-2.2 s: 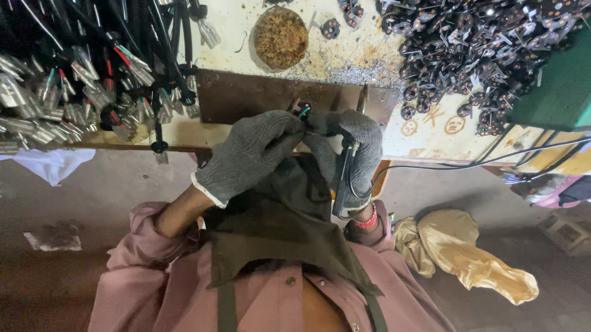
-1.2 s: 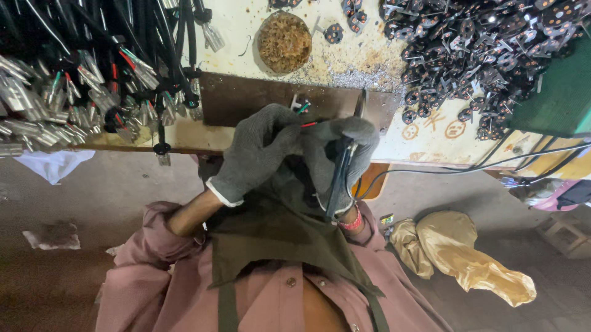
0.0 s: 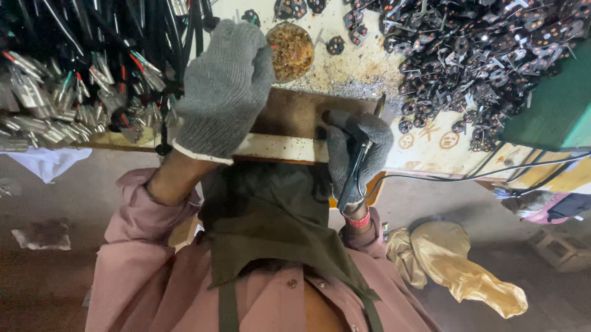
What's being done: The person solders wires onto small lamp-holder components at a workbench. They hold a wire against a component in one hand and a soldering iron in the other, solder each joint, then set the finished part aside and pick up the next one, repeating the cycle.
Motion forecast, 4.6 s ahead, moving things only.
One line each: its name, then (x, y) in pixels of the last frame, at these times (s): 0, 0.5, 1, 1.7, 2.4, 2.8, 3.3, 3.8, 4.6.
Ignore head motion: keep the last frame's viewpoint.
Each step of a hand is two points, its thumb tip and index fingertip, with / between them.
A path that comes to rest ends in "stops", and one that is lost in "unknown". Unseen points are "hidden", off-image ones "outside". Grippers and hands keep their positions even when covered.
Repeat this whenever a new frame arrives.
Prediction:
soldering iron with blue handle: (361, 155) (332, 155) (333, 153) (335, 151) (332, 174) (332, 174) (335, 175) (334, 172) (339, 169)
black cable with lamp holder attached: (249, 20) (302, 134) (309, 132) (305, 118) stops
left hand: (263, 43)/(261, 41) (293, 145)/(290, 133) (303, 138)/(300, 128) (299, 122)/(291, 119) stops
right hand: (334, 133)/(356, 127) (302, 145)/(319, 124) (304, 137)/(324, 116) (303, 130)/(323, 113) (313, 160)/(326, 151) (311, 168)/(323, 154) (319, 171)/(326, 153) (317, 157)/(325, 149) (319, 155)/(330, 146)

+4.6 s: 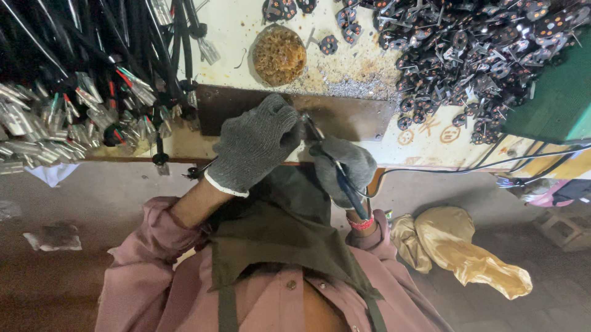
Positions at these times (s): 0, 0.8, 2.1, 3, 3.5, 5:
soldering iron with blue handle: (338, 169) (371, 137) (354, 148) (341, 163) (364, 188) (406, 153)
black cable with lamp holder attached: (303, 118) (281, 112) (280, 112) (291, 119) hidden hidden
left hand: (298, 127)/(291, 123) (273, 115)/(267, 120) (270, 115)/(266, 119) (272, 138)/(262, 115) (389, 134)/(405, 113) (287, 170)/(277, 147)
right hand: (318, 155)/(329, 146) (355, 84)/(379, 79) (339, 118)/(343, 105) (331, 142)/(327, 135) (370, 130)/(373, 124) (396, 117)/(408, 117)

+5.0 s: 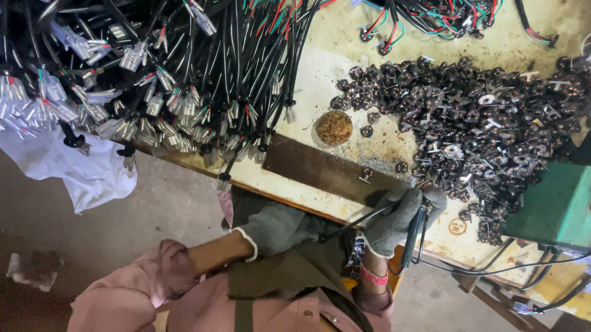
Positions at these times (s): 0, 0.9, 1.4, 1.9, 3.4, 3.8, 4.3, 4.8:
soldering iron with blue handle: (417, 221) (412, 219) (412, 216) (357, 222) (363, 229) (369, 221) (383, 219) (375, 209)
black cable with coloured wires: (358, 221) (352, 217) (350, 204) (322, 196) (329, 194) (338, 198) (305, 161) (318, 173)
left hand: (308, 229)/(305, 209) (273, 240)/(282, 234) (305, 175)/(305, 145) (328, 201)/(328, 187) (320, 198)/(320, 191) (330, 202)/(328, 200) (321, 148)/(316, 149) (313, 174)/(309, 168)
right hand: (411, 190)/(420, 192) (409, 186)/(407, 192) (410, 187)/(415, 188) (341, 189)/(346, 187) (344, 201)/(353, 199) (345, 204)/(372, 195) (363, 194)/(381, 195) (355, 185)/(372, 180)

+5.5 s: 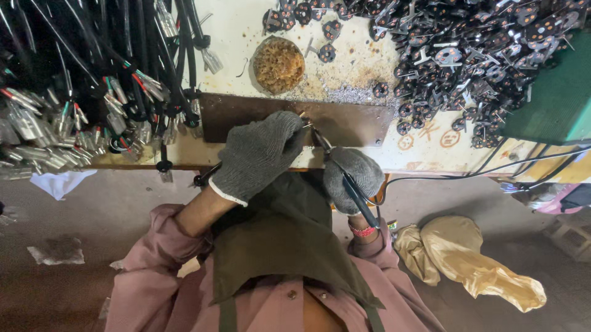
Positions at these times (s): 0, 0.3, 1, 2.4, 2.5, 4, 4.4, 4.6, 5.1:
soldering iron with blue handle: (344, 175) (344, 174) (337, 179) (342, 175) (340, 176) (370, 175) (345, 165) (320, 174) (343, 170)
left hand: (301, 136)/(294, 130) (304, 133)/(295, 131) (303, 139)/(299, 134) (301, 136)/(297, 132) (302, 134)/(298, 132) (298, 132)/(289, 131) (301, 127)/(290, 123) (302, 123)/(291, 123) (293, 153)/(302, 134)
right hand: (328, 168)/(333, 154) (329, 170)/(335, 155) (321, 174)/(328, 161) (325, 172)/(330, 159) (324, 174)/(330, 160) (354, 148)/(360, 141) (314, 138)/(329, 132) (304, 156)/(313, 146) (306, 153)/(323, 143)

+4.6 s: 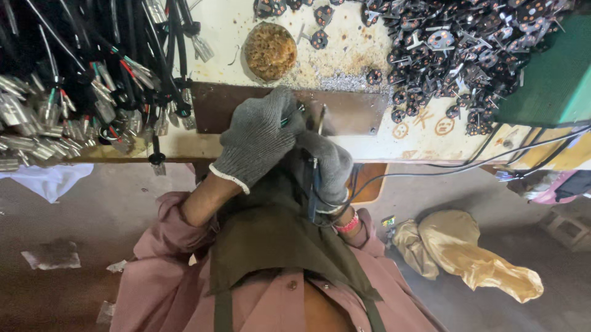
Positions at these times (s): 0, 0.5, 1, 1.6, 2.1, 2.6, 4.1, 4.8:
soldering iron with blue handle: (316, 164) (339, 160) (347, 150) (346, 148) (349, 147) (347, 150) (335, 152) (328, 147)
black cable with coloured wires: (286, 121) (294, 117) (300, 127) (301, 128) (303, 134) (299, 133) (285, 128) (298, 120)
small round black lamp holder: (300, 109) (290, 110) (291, 111) (293, 109) (292, 108) (291, 108) (276, 107) (301, 116)
left hand: (297, 113)/(286, 113) (288, 143)/(296, 123) (292, 135)/(292, 128) (294, 136)/(292, 128) (295, 143)/(294, 132) (289, 136)/(286, 129) (277, 130)/(274, 123) (292, 124)/(286, 117)
right hand: (299, 146)/(308, 135) (301, 144)/(318, 133) (310, 137)/(342, 121) (311, 135)/(343, 113) (310, 140)/(338, 120) (310, 135)/(334, 118) (304, 131)/(316, 116) (303, 134)/(315, 114)

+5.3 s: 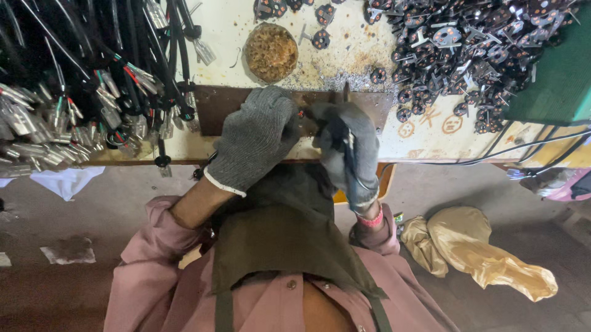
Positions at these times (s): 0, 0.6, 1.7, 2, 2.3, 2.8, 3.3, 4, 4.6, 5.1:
soldering iron with blue handle: (350, 148) (341, 164) (338, 166) (334, 168) (335, 168) (337, 168) (388, 184) (369, 162) (315, 144) (326, 157)
black cable with coloured wires: (299, 115) (299, 114) (297, 115) (298, 115) (299, 115) (299, 115) (276, 118) (268, 112) (269, 113) (209, 163)
small round black lamp holder: (302, 113) (301, 112) hidden hidden hidden (302, 113) (279, 114) (272, 110) (272, 111) hidden
small round black lamp holder: (378, 76) (378, 76) (378, 76) (378, 76) (378, 76) (378, 76) (378, 76) (378, 76) (332, 97) (330, 95)
left hand: (294, 121)/(288, 115) (295, 121)/(288, 114) (297, 122)/(288, 118) (295, 125)/(288, 115) (296, 126)/(288, 116) (297, 123)/(288, 117) (278, 120)/(271, 114) (265, 116)/(257, 117) (264, 111)/(257, 114) (296, 130)/(292, 122)
right hand: (320, 147)/(333, 124) (319, 153)/(324, 141) (319, 154)/(324, 143) (316, 164)/(321, 146) (316, 160)/(322, 143) (316, 157)/(325, 146) (367, 158)/(374, 140) (348, 113)/(373, 104) (321, 134)/(315, 116) (318, 143)/(315, 133)

